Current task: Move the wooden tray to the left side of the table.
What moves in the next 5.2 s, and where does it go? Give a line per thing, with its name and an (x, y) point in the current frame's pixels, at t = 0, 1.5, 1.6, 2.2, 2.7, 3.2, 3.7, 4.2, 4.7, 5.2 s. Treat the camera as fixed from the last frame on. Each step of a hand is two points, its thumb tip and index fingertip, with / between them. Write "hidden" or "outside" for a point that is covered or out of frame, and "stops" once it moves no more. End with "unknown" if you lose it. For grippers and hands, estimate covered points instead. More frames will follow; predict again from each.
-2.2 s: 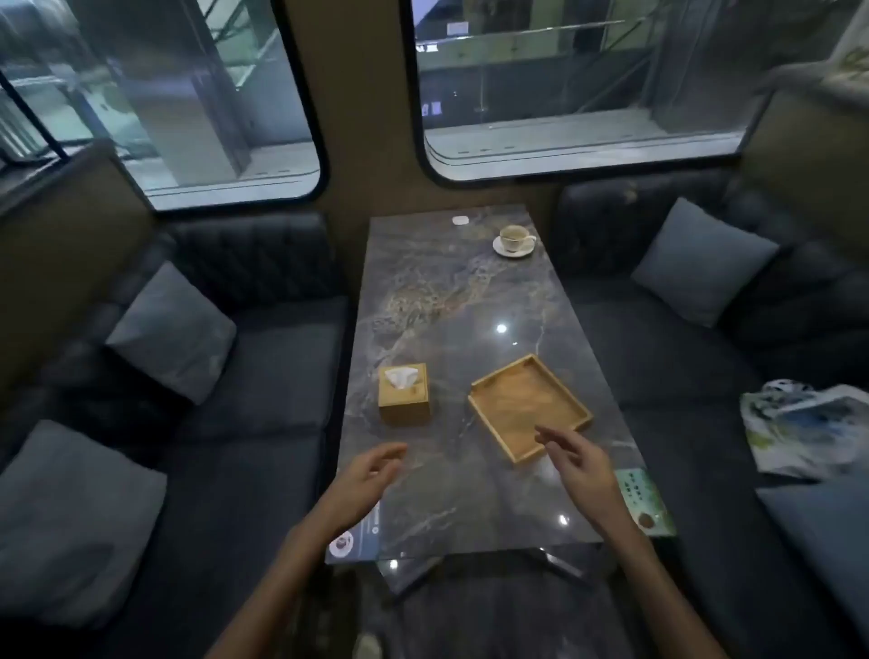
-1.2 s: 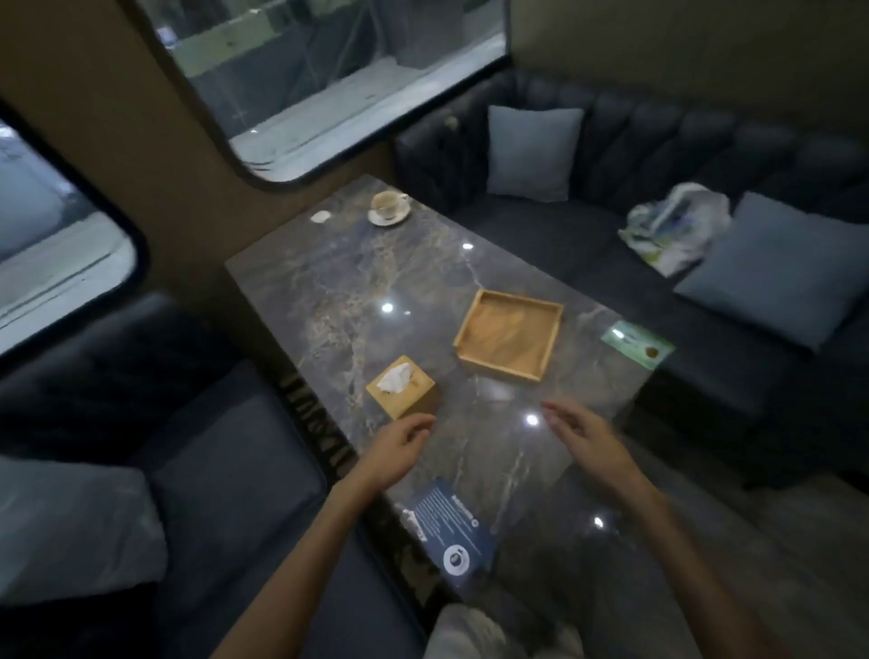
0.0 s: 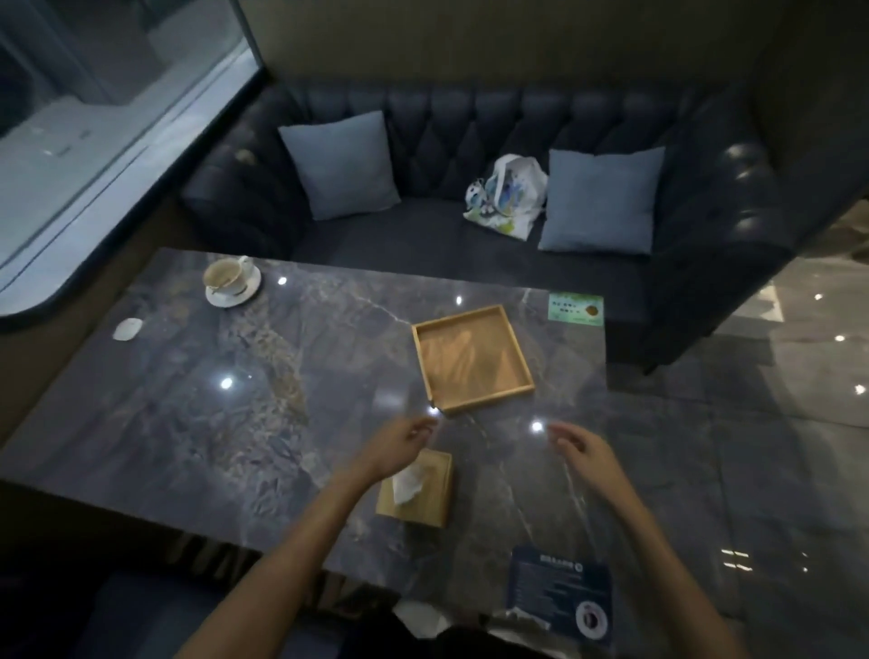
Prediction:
square wooden tray: (472, 359) (466, 365) (463, 372) (434, 384) (422, 384) (349, 390) (285, 418) (281, 418) (222, 406) (118, 404)
left hand: (427, 431)/(439, 423) (423, 389)/(419, 388) (418, 396)/(411, 398) (420, 417)/(383, 415) (394, 418)/(369, 405) (295, 409)/(291, 394) (225, 442)/(230, 425) (215, 456)/(220, 449) (152, 436)/(152, 434) (48, 441)/(46, 455)
right hand: (561, 444)/(551, 429) (516, 371)/(521, 367) (512, 382)/(516, 379) (465, 404)/(468, 416) (470, 382)/(474, 375) (391, 407)/(400, 404) (310, 444)/(320, 447) (300, 444)/(327, 429) (219, 423)/(254, 414) (102, 413)/(140, 398)

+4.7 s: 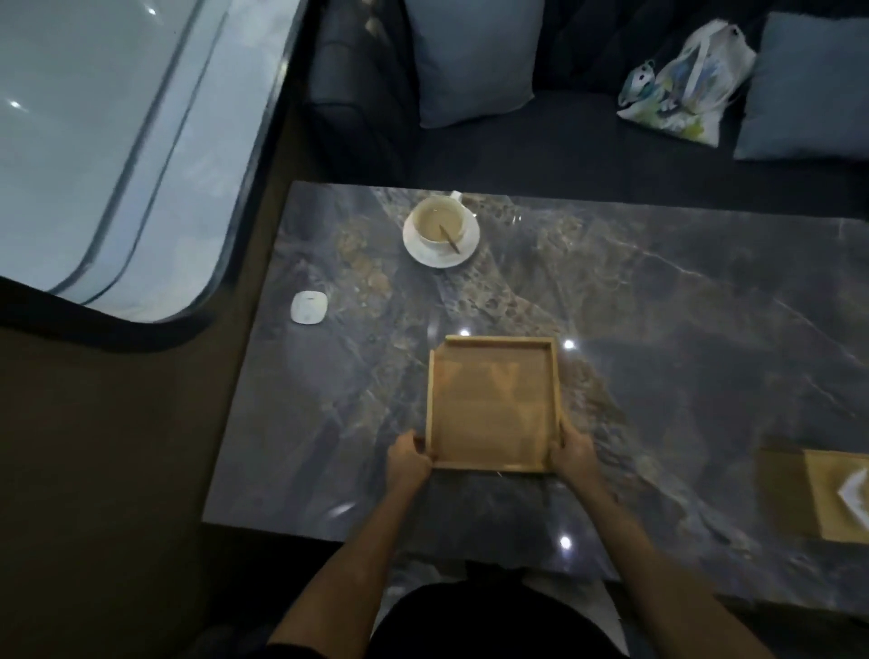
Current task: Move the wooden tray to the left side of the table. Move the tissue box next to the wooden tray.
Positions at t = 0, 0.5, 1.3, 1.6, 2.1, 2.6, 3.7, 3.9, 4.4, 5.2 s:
square wooden tray: (493, 404) (327, 407) (307, 390) (303, 391) (301, 391) (296, 390) (296, 382) stops
wooden tissue box: (831, 495) (831, 495) (831, 495) (831, 495) (831, 495) (831, 495) (831, 495) (831, 495) (831, 495) (856, 477)
left hand: (436, 456)/(430, 452) (261, 466)/(267, 484) (227, 452)/(246, 449) (223, 440)/(242, 441) (215, 430)/(237, 427) (212, 427)/(233, 424) (516, 441)/(507, 445) (639, 454)/(631, 449) (758, 513)/(749, 498) (868, 488)/(818, 465)
right hand: (548, 438)/(556, 414) (359, 434)/(379, 403) (350, 392)/(364, 420) (351, 389)/(357, 419) unknown

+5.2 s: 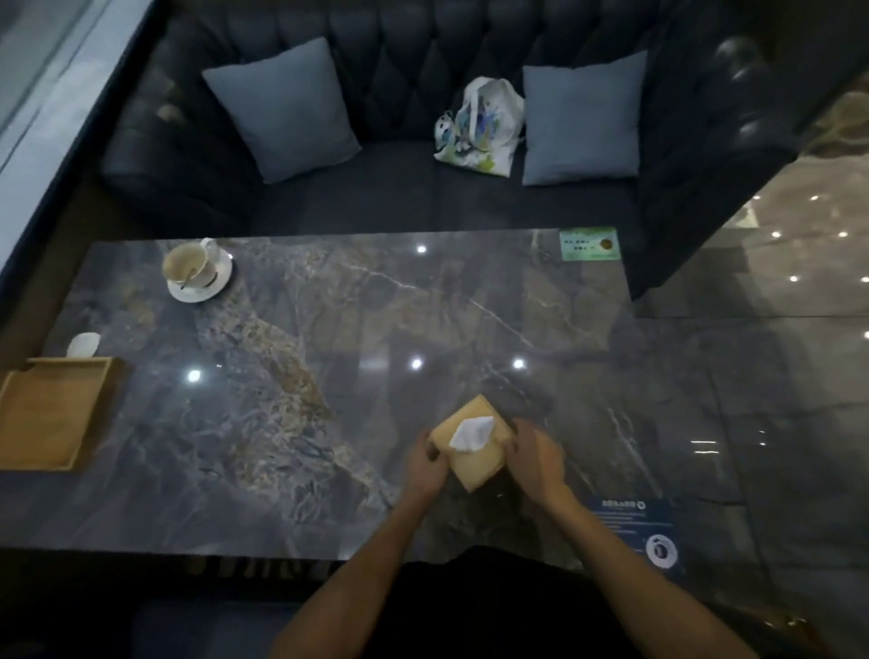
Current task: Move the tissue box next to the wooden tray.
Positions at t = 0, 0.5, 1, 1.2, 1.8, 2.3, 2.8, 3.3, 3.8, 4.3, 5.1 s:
wooden tissue box: (472, 443) (481, 435) (479, 435) (473, 437) (308, 470) (146, 522) (113, 523) (9, 533) outside outside outside
left hand: (450, 449)/(438, 436) (466, 452)/(438, 413) (455, 457)/(451, 420) (451, 454)/(448, 426) (281, 496)/(285, 474) (144, 548)/(145, 542) (97, 566)/(85, 545) outside/(6, 552) outside outside outside
right hand: (508, 441)/(517, 428) (503, 452)/(511, 417) (503, 450)/(509, 416) (497, 448)/(500, 417) (325, 475)/(334, 451) (163, 506)/(155, 486) (157, 504)/(164, 493) (36, 516)/(50, 507) outside/(8, 482) outside (7, 459)/(42, 445)

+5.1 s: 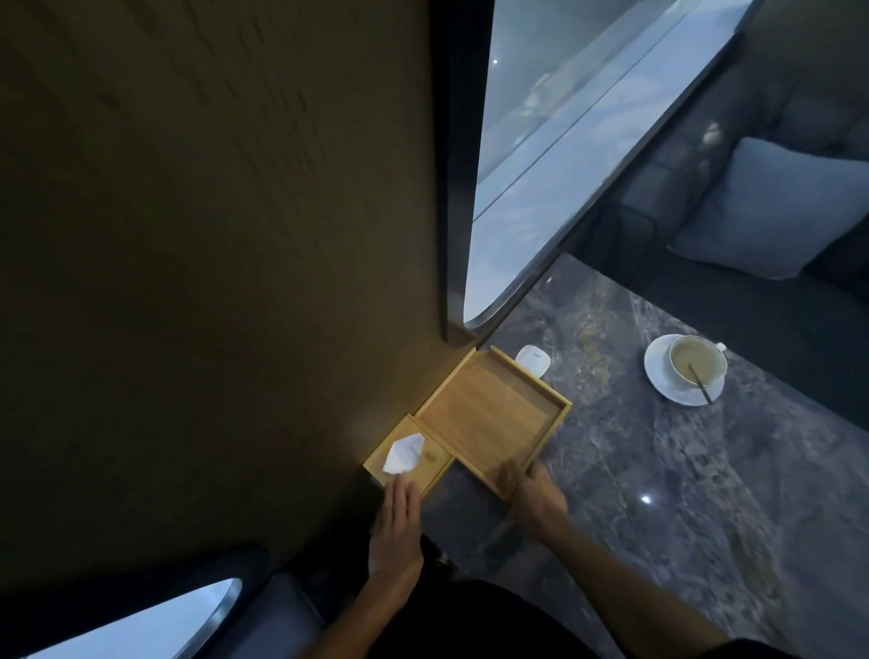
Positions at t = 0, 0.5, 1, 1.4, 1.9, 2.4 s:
left hand: (421, 570)/(410, 504) (422, 537)/(424, 483) (411, 528)/(404, 491) (413, 519)/(404, 471) (419, 538)/(412, 486) (419, 537)/(401, 477)
right hand: (502, 476)/(515, 470) (467, 530)/(428, 475) (531, 468)/(530, 427) (529, 460)/(540, 419) (531, 404)/(537, 372) (488, 481)/(491, 455)

